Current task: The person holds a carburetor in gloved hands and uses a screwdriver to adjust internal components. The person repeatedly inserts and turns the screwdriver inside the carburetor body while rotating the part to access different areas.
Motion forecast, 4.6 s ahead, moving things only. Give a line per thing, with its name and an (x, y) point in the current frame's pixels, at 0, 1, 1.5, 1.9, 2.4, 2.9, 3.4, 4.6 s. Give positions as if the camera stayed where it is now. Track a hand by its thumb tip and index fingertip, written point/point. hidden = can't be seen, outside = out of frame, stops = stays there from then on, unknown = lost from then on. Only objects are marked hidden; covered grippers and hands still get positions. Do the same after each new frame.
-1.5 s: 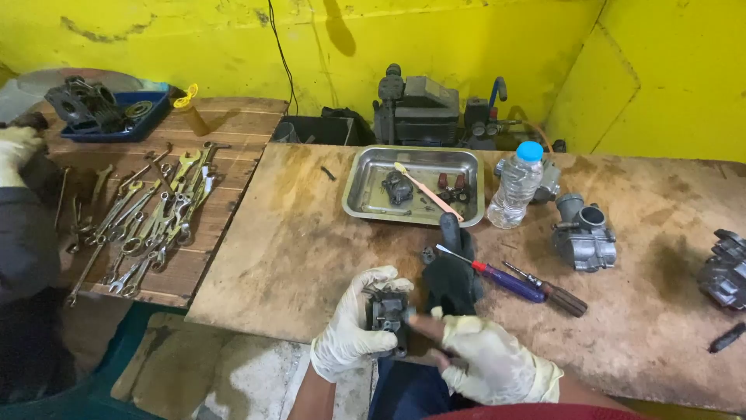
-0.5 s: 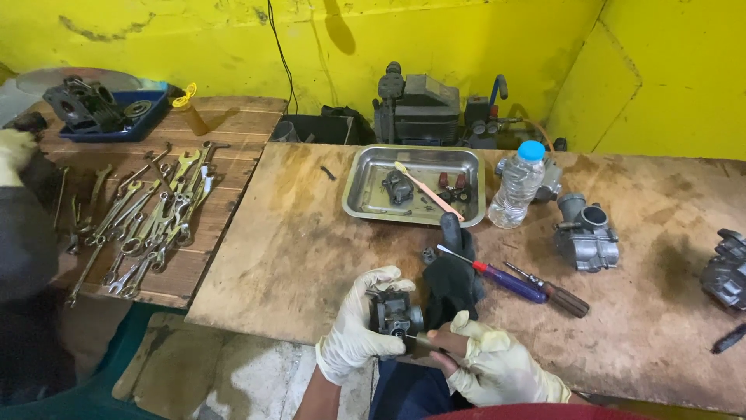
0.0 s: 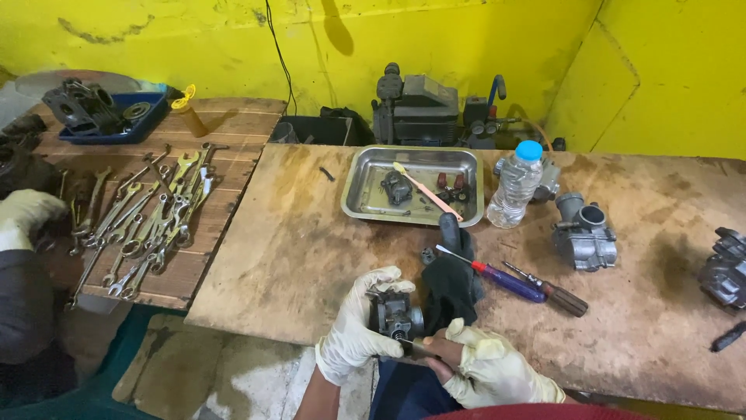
cylindrical throttle slide with needle and spring: (423, 351) (409, 347) (410, 342) (409, 338) (417, 345) (423, 349) (428, 345) (416, 345)
right hand: (434, 362)/(423, 342) (417, 352)/(408, 347) (427, 358)/(423, 328) (422, 363)/(415, 340) (433, 365)/(430, 339) (439, 365)/(437, 339) (448, 358)/(447, 338) (426, 339)/(420, 338)

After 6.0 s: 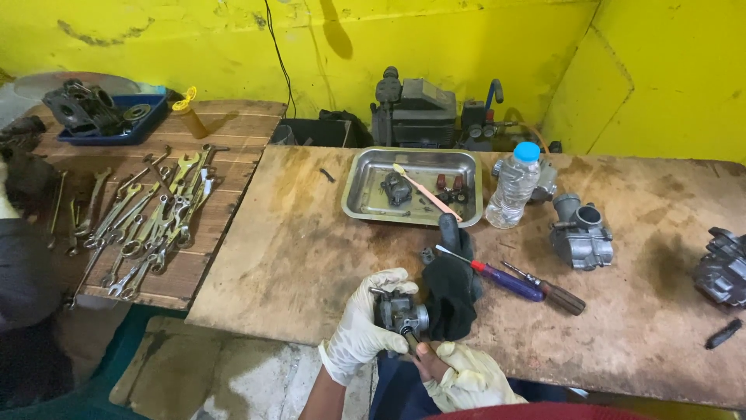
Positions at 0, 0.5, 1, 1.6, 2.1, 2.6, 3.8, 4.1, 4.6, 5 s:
left hand: (402, 347)/(401, 277) (402, 347)/(396, 274) (403, 349)/(398, 275) (407, 351)/(402, 279) (409, 353)/(402, 279) (406, 354)/(403, 277) (412, 353)/(405, 277) (413, 352)/(405, 279) (408, 355)/(405, 276) (385, 323)/(403, 273)
right hand: (419, 344)/(424, 379) (418, 340)/(423, 371) (420, 337)/(426, 370) (421, 338)/(428, 372) (423, 352)/(415, 338) (425, 346)/(427, 361) (435, 340)/(430, 312) (442, 318)/(446, 289) (435, 323)/(438, 310) (473, 327)/(451, 312)

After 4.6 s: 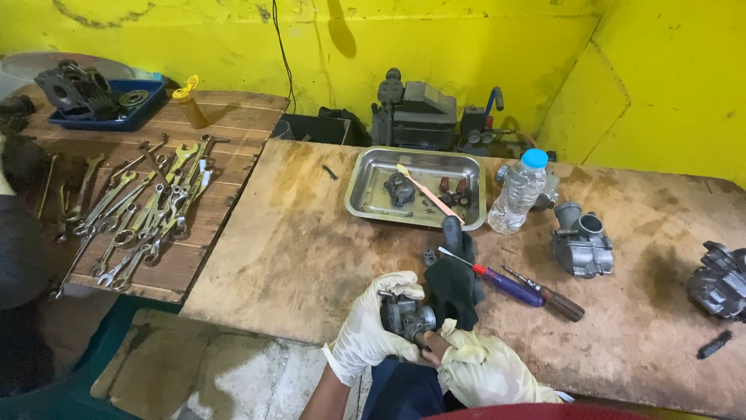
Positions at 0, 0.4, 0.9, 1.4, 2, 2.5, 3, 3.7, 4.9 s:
small grey metal carburetor body: (406, 317) (408, 316) (411, 317) (413, 317) (411, 317) (405, 315) (410, 319) (407, 334) (401, 321)
left hand: (414, 356)/(410, 277) (394, 323)/(410, 273) (414, 325)/(416, 279) (418, 322)/(420, 279) (421, 320)/(421, 282) (414, 321)/(418, 287) (417, 324)/(418, 290) (410, 337)/(413, 304) (396, 326)/(394, 298)
right hand: (436, 324)/(439, 312) (471, 330)/(448, 315) (447, 337)/(461, 328) (464, 341)/(470, 339) (463, 322)/(441, 325) (460, 314)/(434, 317) (445, 335)/(435, 325) (429, 354)/(415, 322) (488, 292)/(502, 290)

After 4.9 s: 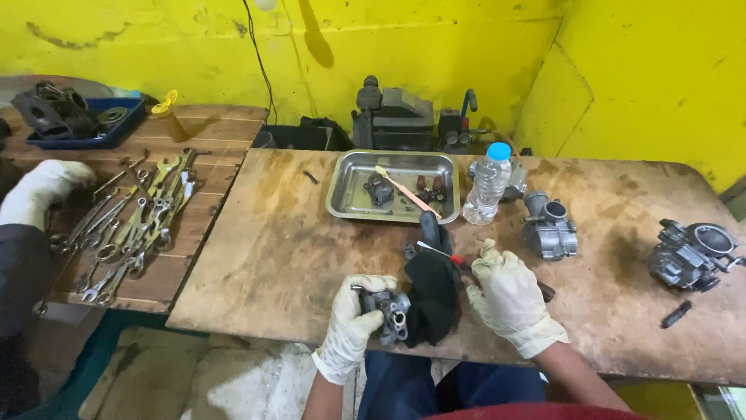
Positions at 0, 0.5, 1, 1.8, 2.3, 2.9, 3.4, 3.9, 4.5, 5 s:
small grey metal carburetor body: (385, 313) (384, 307) (386, 305) (386, 301) (384, 298) (385, 303) (390, 296) stops
screwdriver with purple and red handle: (465, 265) (456, 266) (457, 265) (514, 272) (500, 276) (476, 271) (502, 251) (467, 262) (506, 253) (468, 264)
left hand: (381, 318)/(377, 291) (375, 311)/(374, 283) (381, 304)/(376, 282) (384, 299)/(378, 280) (382, 300)/(376, 280) (384, 298)/(376, 281) (388, 292)/(383, 276) stops
right hand: (468, 282)/(481, 278) (494, 280)/(491, 274) (460, 284)/(480, 288) (455, 287)/(473, 259) (446, 290)/(461, 271) (436, 285)/(444, 268) (454, 268)/(458, 255) (456, 265)/(450, 262) (455, 270)/(454, 259) (455, 271)/(454, 267)

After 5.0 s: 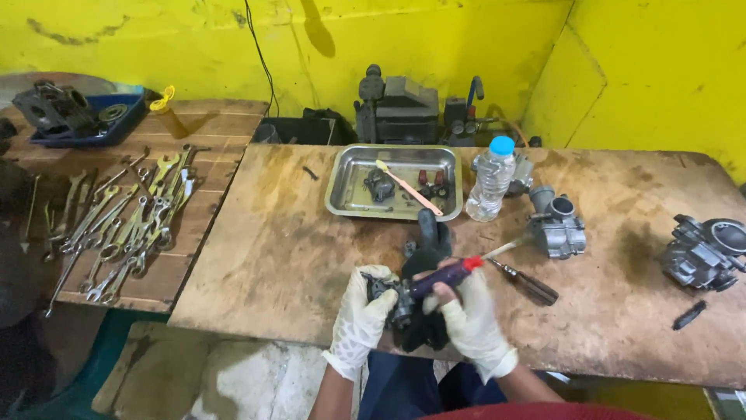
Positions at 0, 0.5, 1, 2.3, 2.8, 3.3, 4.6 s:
small grey metal carburetor body: (390, 300) (390, 303) (397, 299) (404, 305) (403, 302) (403, 299) (412, 297)
screwdriver with purple and red handle: (466, 267) (471, 266) (486, 286) (436, 286) (437, 285) (437, 292) (478, 298)
left hand: (391, 294)/(385, 277) (391, 294)/(386, 277) (402, 304)/(390, 267) (424, 322)/(410, 272) (416, 320)/(405, 273) (401, 291)/(387, 251) (408, 324)/(398, 261)
right hand: (453, 274)/(453, 269) (446, 279)/(445, 276) (490, 306)/(492, 295) (430, 297)/(432, 297) (429, 296)/(433, 288) (428, 303)/(447, 301) (506, 325)/(485, 293)

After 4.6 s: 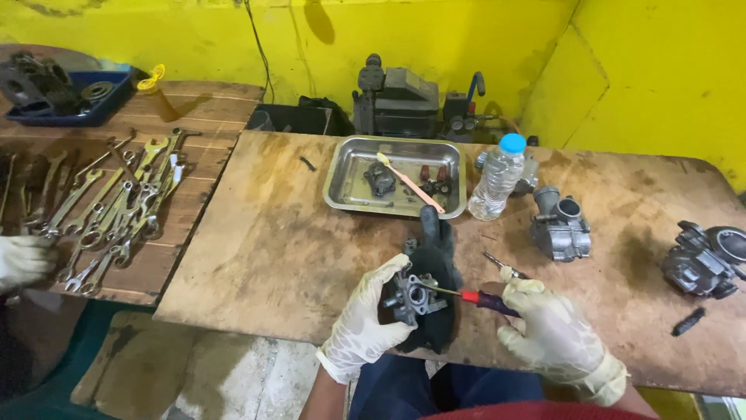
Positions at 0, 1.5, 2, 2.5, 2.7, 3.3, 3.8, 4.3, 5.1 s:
screwdriver with purple and red handle: (478, 299) hidden hidden hidden (450, 332) (467, 337) (472, 340) (473, 330) (419, 353)
left hand: (408, 325)/(400, 259) (410, 324)/(410, 265) (408, 324)/(413, 267) (409, 327)/(411, 268) (408, 326)/(411, 268) (409, 326)/(412, 269) stops

